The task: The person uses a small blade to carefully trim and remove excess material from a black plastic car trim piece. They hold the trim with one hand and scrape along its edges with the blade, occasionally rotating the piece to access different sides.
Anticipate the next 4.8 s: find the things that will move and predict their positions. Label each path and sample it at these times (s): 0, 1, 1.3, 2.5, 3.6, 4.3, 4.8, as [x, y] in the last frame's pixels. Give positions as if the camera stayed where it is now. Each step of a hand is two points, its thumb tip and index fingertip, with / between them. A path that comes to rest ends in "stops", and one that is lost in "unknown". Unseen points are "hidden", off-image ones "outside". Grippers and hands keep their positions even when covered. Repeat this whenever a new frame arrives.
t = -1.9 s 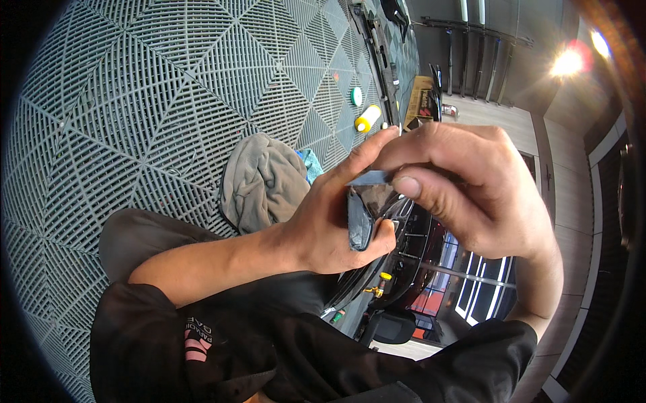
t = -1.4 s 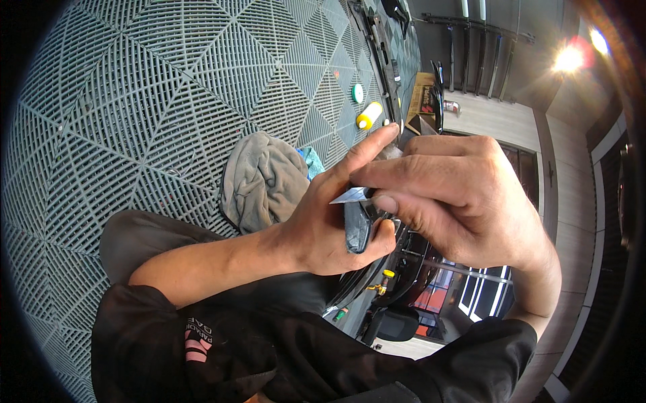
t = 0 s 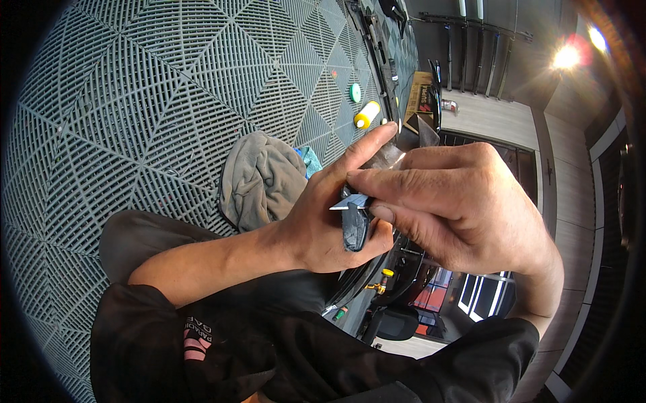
glossy black car trim piece: hidden [364, 219] [364, 219] hidden [367, 206] [376, 186] [378, 185]
small metal blade: [351, 204] [352, 210] [352, 212] [354, 218] [357, 226] [361, 230] [362, 233]
right hand: [382, 221]/[356, 183] [392, 224]/[359, 185] [394, 226]/[363, 189] [391, 234]/[363, 194] [399, 241]/[364, 193] [409, 250]/[369, 197] [407, 252]/[371, 198]

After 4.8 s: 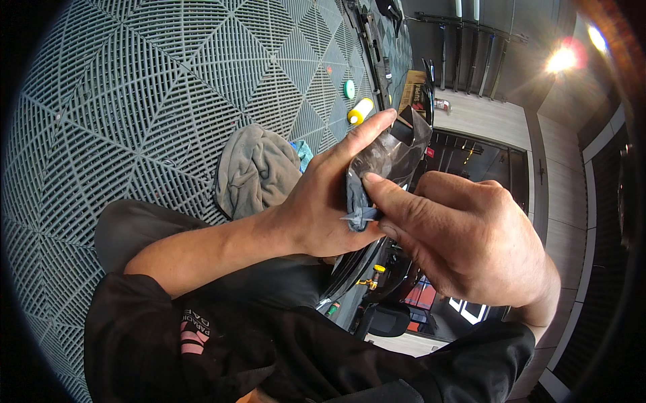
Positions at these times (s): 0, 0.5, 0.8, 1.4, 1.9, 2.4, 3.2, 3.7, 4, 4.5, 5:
glossy black car trim piece: [376, 171] [379, 175] [371, 188] [368, 188] [339, 195] [327, 199] [337, 197] [342, 200] [343, 201] [342, 200] [345, 192]
small metal blade: [362, 215] [384, 220] [372, 166] [361, 157] [338, 158] [331, 160] [334, 164] [342, 168] [343, 171] [345, 173] [344, 161]
left hand: [390, 225]/[387, 106] [384, 213]/[385, 106] [382, 207]/[384, 105] [382, 206]/[386, 101] [366, 223]/[368, 146] [366, 222]/[366, 145] [373, 213]/[379, 112] [371, 217]/[381, 117] stops
right hand: [405, 234]/[372, 179] [408, 229]/[392, 173] [402, 179]/[386, 152] [392, 178]/[376, 153] [371, 165]/[348, 150] [366, 167]/[344, 158] [363, 174]/[347, 161] [368, 179]/[348, 156] [373, 182]/[348, 156] [379, 180]/[345, 150] [372, 175]/[348, 150]

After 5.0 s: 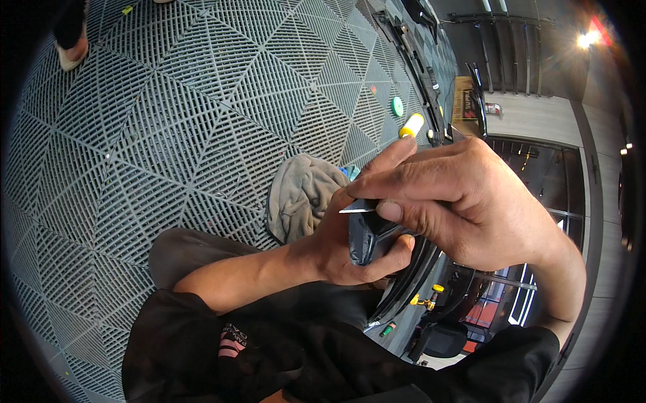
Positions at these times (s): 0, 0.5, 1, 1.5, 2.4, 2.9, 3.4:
glossy black car trim piece: [373, 230] [372, 234] [372, 235] [372, 240] [425, 171] [433, 182] [408, 159]
small metal blade: [359, 207] [359, 210] [360, 213] [361, 220] [476, 217] [415, 275] [380, 270]
left hand: [403, 256]/[407, 151] [401, 257]/[405, 152] [403, 255]/[406, 150] [406, 251]/[410, 150] [397, 190]/[383, 110] [370, 178]/[350, 93] [241, 217]/[217, 137]
right hand: [388, 219]/[363, 195] [391, 225]/[366, 199] [396, 227]/[360, 192] [401, 231]/[363, 195] [466, 229]/[461, 210] [392, 274]/[418, 267] [376, 275]/[390, 275]

